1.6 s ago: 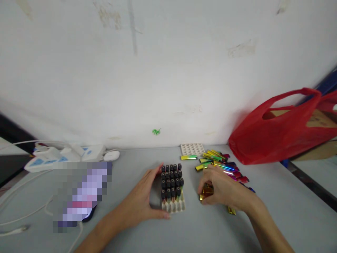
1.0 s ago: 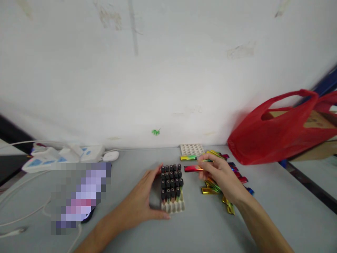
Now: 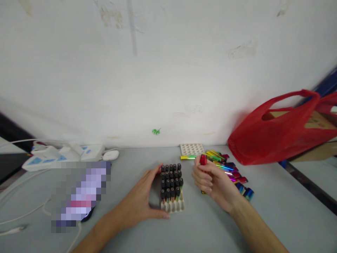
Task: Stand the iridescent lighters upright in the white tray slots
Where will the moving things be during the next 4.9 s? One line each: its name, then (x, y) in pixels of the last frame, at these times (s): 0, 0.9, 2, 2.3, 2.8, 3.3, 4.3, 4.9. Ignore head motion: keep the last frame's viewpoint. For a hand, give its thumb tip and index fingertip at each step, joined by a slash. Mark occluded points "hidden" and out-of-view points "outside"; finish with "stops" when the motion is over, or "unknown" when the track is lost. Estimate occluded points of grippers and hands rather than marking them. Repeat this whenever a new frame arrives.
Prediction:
red and gold lighter: (203, 162) (198, 173) (196, 173) (196, 171) (195, 175) (186, 194) (184, 194) (183, 194)
right hand: (197, 165)/(200, 169) (195, 165)/(202, 182) (193, 168)/(200, 182) (195, 158)/(194, 179) (194, 161)/(189, 172) (187, 199)/(183, 193) (182, 201)/(185, 193) (181, 200)/(183, 193)

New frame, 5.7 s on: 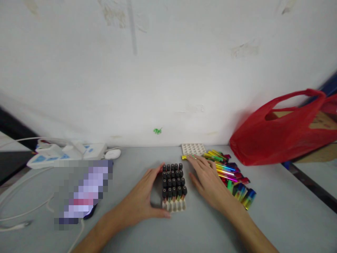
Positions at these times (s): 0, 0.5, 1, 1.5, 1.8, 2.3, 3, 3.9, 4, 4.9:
white slotted tray of lighters: (174, 189) (174, 189) (174, 189) (174, 189) (174, 189) (174, 189) (173, 186) (170, 183) stops
green and gold lighter: (188, 157) (187, 167) (188, 171) (189, 172) (189, 171) (190, 166) (207, 159) (198, 172) (196, 173) (195, 175)
left hand: (170, 218)/(165, 165) (170, 218)/(165, 164) (170, 218)/(165, 165) (170, 218)/(164, 165) (170, 218)/(164, 165) (170, 217)/(164, 164) (174, 216)/(161, 161) (163, 195)/(152, 156) (163, 193)/(152, 155) (164, 193)/(157, 156)
right hand: (192, 172)/(185, 158) (191, 173)/(181, 166) (189, 172)/(187, 171) (191, 172)/(187, 169) (194, 173)/(190, 170) (191, 170)/(188, 168) (206, 151)/(198, 155) (193, 161)/(199, 182) (192, 162)/(198, 182) (191, 165)/(198, 184)

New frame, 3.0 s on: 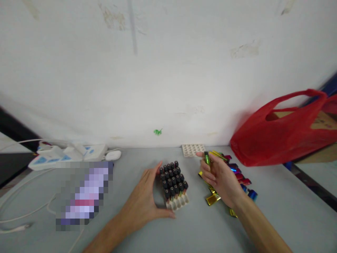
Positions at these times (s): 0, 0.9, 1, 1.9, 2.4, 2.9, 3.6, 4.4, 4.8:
white slotted tray of lighters: (174, 187) (171, 184) (171, 184) (170, 184) (171, 185) (171, 186) (167, 185) stops
green and gold lighter: (207, 160) (198, 174) (197, 174) (197, 176) (195, 176) (198, 177) (187, 180) (185, 193) (186, 192)
left hand: (175, 218)/(162, 162) (164, 196)/(153, 157) (164, 194)/(153, 156) (165, 194)/(157, 157) (166, 197)/(160, 159) (165, 198)/(160, 160) (166, 202)/(154, 156) unknown
right hand: (207, 152)/(199, 156) (194, 162)/(200, 183) (193, 163)/(199, 183) (191, 166)/(199, 185) (191, 167)/(198, 185) (193, 167)/(199, 186) (185, 172)/(182, 174) (185, 192)/(182, 192) (187, 190)/(183, 192)

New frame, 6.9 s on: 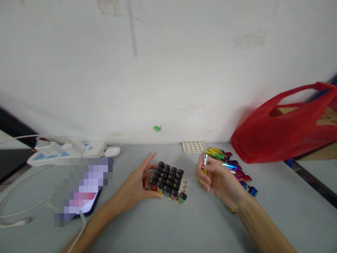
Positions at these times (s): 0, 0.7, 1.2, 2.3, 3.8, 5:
silver and gold lighter: (205, 164) (198, 171) (197, 172) (195, 172) (185, 189) (184, 191)
right hand: (201, 166)/(201, 169) (193, 163)/(201, 182) (193, 164)/(200, 183) (192, 163)/(197, 182) (185, 194)/(185, 193) (203, 177)/(201, 174)

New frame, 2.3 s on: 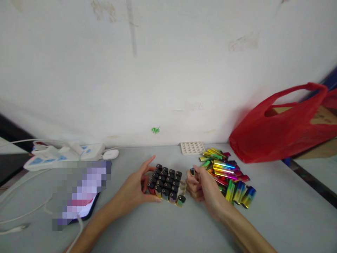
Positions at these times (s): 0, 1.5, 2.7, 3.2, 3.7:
silver and gold lighter: (193, 173) (183, 191) stops
green and gold lighter: hidden hidden (205, 178) (213, 189) (202, 191)
right hand: (190, 165)/(195, 183) (183, 196)/(183, 194) (201, 178)/(199, 176) (197, 178)/(204, 178) (196, 172)/(197, 173)

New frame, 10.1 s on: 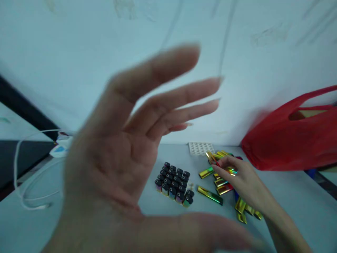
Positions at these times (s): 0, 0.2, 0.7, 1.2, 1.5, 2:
red and gold lighter: (213, 160) (211, 157) (212, 167) (213, 170) (212, 172) (210, 174)
left hand: (220, 203)/(181, 95) (182, 195)/(174, 135) (166, 199)/(169, 156) (166, 200)/(170, 163) (166, 203)/(172, 166) (165, 204)/(171, 167)
right hand: (213, 165)/(217, 169) (211, 160)/(212, 163) (210, 157)/(207, 164) (211, 157)/(214, 182) (210, 159)/(215, 184) (205, 164)/(212, 183)

